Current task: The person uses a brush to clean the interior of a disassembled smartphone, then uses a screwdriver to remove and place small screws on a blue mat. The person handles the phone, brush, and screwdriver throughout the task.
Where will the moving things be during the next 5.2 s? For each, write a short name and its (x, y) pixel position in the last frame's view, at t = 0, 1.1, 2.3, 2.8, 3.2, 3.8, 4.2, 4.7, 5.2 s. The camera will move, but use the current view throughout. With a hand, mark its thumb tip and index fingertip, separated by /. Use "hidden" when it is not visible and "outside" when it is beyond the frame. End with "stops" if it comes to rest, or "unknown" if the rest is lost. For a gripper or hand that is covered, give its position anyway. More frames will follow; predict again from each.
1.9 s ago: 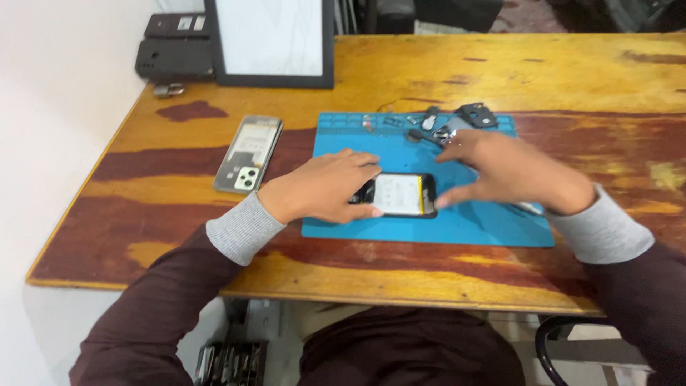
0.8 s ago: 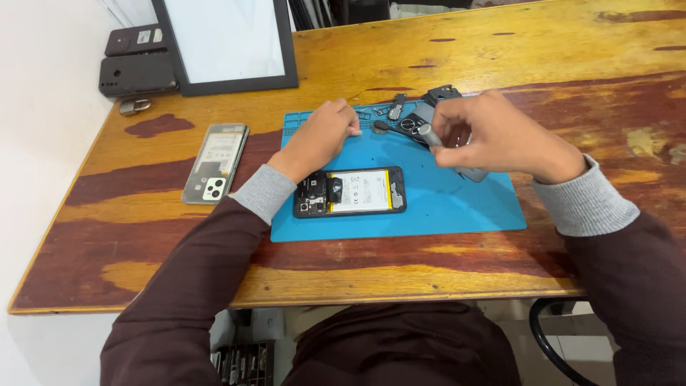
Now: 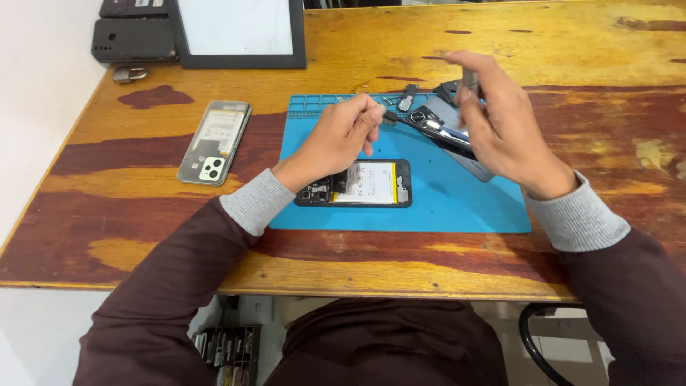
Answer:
black cleaning brush: (434, 136) (474, 174) (451, 133) (451, 138) (449, 155) (449, 146) (455, 158) (459, 185) (459, 184)
silver precision screwdriver: (468, 91) (506, 159) (492, 128) (490, 135) (481, 146) (483, 141) (486, 150) (488, 171) (489, 166)
left hand: (384, 109)/(378, 125) (375, 209)/(397, 166) (361, 217)/(382, 163) (353, 217)/(356, 162) (352, 220)/(366, 164) (352, 215)/(318, 159) (356, 216)/(365, 148) (358, 214)/(376, 153) (358, 216)/(376, 156)
right hand: (462, 96)/(454, 55) (497, 187)/(478, 180) (467, 150)/(444, 130) (462, 155)/(440, 137) (462, 171)/(441, 159) (463, 163)/(444, 149) (466, 175)/(444, 161) (468, 191)/(449, 186) (469, 193)/(461, 189)

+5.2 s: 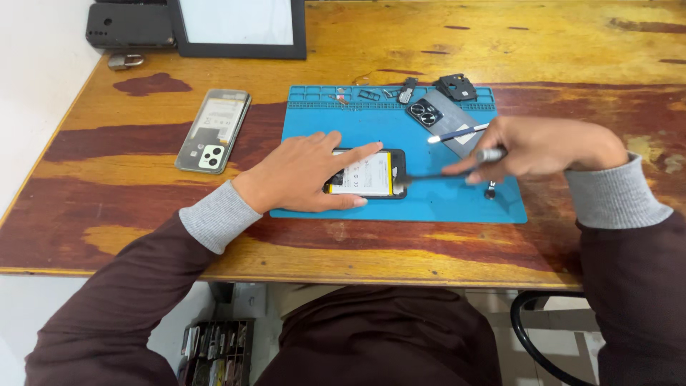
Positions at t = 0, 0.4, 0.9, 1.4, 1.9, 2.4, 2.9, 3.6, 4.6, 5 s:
black cleaning brush: (459, 175) (458, 157) (454, 159) (379, 151) (439, 147) (356, 155) (351, 155) (351, 163) (386, 192) (421, 189)
silver precision screwdriver: (491, 155) (489, 144) (485, 148) (402, 147) (470, 147) (389, 161) (387, 162) (387, 170) (421, 189) (463, 180)
left hand: (360, 205)/(378, 146) (359, 203)/(367, 147) (356, 206)/(348, 148) (391, 238)/(342, 181) (384, 233)/(334, 179) (389, 238)/(342, 184) (388, 235)/(341, 182) (382, 231)/(331, 195) (330, 217)/(298, 173) (333, 217)/(301, 178)
right hand: (469, 184)/(461, 180) (468, 170)/(452, 159) (466, 173)/(454, 165) (411, 151)/(370, 148) (480, 152)/(436, 148) (411, 157)/(358, 149) (402, 162)/(352, 156) (396, 170)/(352, 166) (428, 193)/(383, 191) (467, 188)/(427, 187)

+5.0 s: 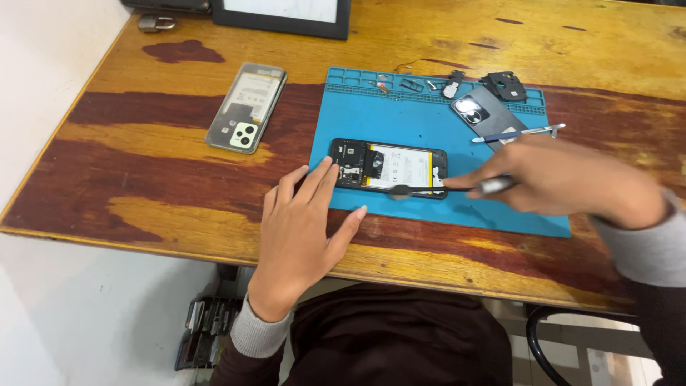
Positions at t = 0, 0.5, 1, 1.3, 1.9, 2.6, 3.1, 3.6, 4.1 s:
black cleaning brush: (450, 190) (493, 186) (481, 178) (412, 160) (384, 164) (389, 162) (411, 145) (399, 159) (383, 154)
silver precision screwdriver: (495, 186) (536, 161) (530, 163) (447, 158) (411, 154) (412, 152) (440, 135) (425, 147) (407, 150)
right hand: (499, 194)/(456, 189) (511, 189)/(520, 189) (499, 186)/(511, 190) (442, 165)/(431, 170) (399, 170)/(418, 167) (401, 171)/(433, 172) (426, 161)/(452, 162) (411, 167)/(444, 165) (394, 156)/(411, 158)

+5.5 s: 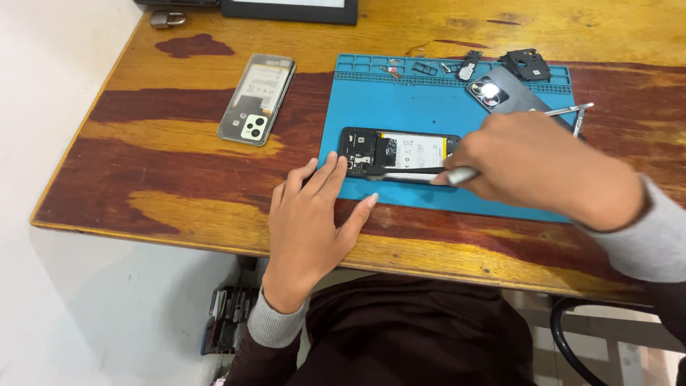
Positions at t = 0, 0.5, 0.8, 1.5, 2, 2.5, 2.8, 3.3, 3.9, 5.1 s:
black cleaning brush: (429, 170) (403, 169) (414, 147) (413, 129) (398, 156) (392, 159) (401, 160) (407, 152) (387, 157) (437, 145)
silver precision screwdriver: (461, 176) (423, 176) (434, 146) (431, 135) (417, 164) (417, 173) (426, 169) (436, 147) (414, 144) (471, 128)
left hand: (371, 200)/(338, 160) (371, 204)/(340, 160) (370, 200)/(347, 165) (374, 197)/(349, 163) (374, 194)/(336, 146) (370, 199)/(339, 158) (368, 197)/(333, 156) (365, 195)/(332, 165) stops
right hand: (460, 179)/(445, 177) (443, 178)/(421, 166) (441, 157)/(437, 143) (430, 144)/(424, 130) (434, 167)/(412, 153) (439, 164)/(429, 156) (441, 170)/(422, 160) (412, 155)/(439, 152) (391, 156)/(434, 159) (447, 152)/(487, 150)

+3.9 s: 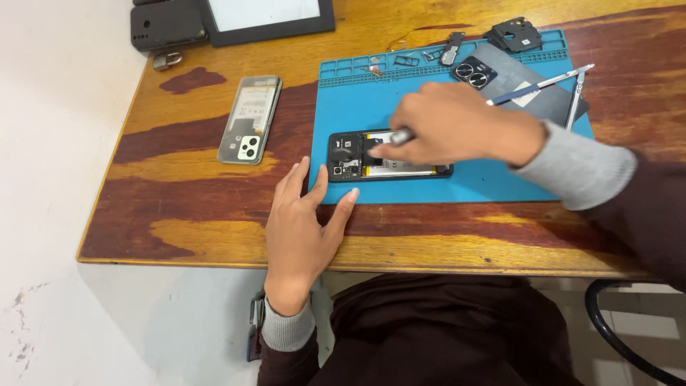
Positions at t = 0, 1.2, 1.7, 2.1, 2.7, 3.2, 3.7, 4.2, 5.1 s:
black cleaning brush: (375, 153) (430, 131) (463, 126) (502, 138) (493, 147) (487, 146) (437, 160) (381, 142) (452, 120)
silver precision screwdriver: (401, 136) (462, 109) (496, 100) (546, 102) (529, 116) (526, 112) (472, 136) (409, 121) (482, 100)
left hand: (354, 195)/(322, 169) (356, 199)/(323, 171) (363, 209)/(319, 167) (360, 208)/(314, 166) (433, 227)/(406, 178) (432, 224)/(403, 175) (357, 227)/(316, 175) (356, 216)/(304, 164) (352, 214)/(324, 170)
right hand: (378, 152)/(424, 148) (440, 138)/(484, 128) (475, 130)/(516, 122) (509, 148)/(564, 146) (497, 161)/(554, 157) (488, 160)/(537, 157) (439, 176)/(470, 175) (382, 149)/(424, 145) (451, 132)/(507, 122)

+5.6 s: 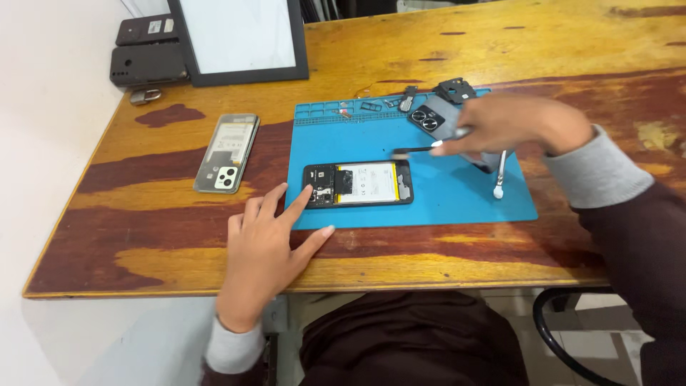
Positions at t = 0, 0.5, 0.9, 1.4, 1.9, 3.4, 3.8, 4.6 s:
black cleaning brush: (437, 148) (463, 141) (476, 135) (470, 145) stops
silver precision screwdriver: (461, 133) (483, 134) (493, 89) (450, 114) (442, 118) (433, 128) (430, 131) (427, 131)
left hand: (331, 228)/(308, 186) (376, 136)/(362, 135) (374, 128)/(365, 128) (389, 118)/(388, 138) (392, 119)/(391, 138) (406, 147)/(405, 164) stops
right hand: (438, 157)/(483, 159) (461, 147)/(493, 137) (479, 93)/(502, 99) (432, 91)/(442, 112) (432, 99)/(427, 112) (416, 113)/(425, 129) (411, 118)/(422, 130) (406, 119)/(419, 132)

